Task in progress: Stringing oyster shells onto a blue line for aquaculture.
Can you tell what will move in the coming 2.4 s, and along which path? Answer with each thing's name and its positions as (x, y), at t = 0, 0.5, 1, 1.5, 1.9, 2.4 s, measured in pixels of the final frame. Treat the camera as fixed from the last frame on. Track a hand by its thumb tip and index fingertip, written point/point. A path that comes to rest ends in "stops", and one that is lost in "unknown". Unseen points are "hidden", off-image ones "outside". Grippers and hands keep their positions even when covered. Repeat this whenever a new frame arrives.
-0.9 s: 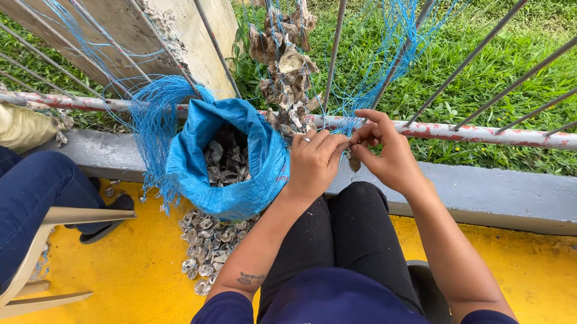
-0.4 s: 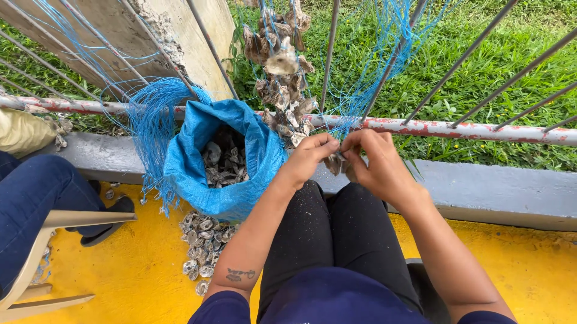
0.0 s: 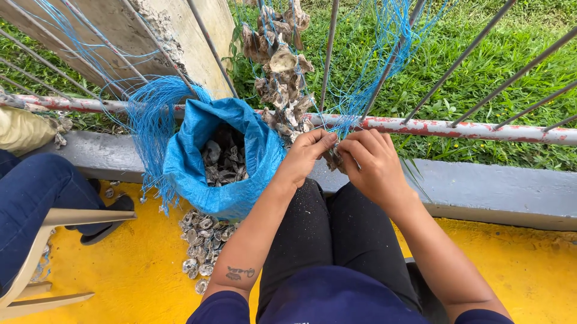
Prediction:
left hand: (334, 136)/(337, 147) (337, 135)/(338, 146) (337, 140)/(338, 146) (340, 141)/(339, 146) (336, 137)/(338, 144) (334, 148)/(336, 141)

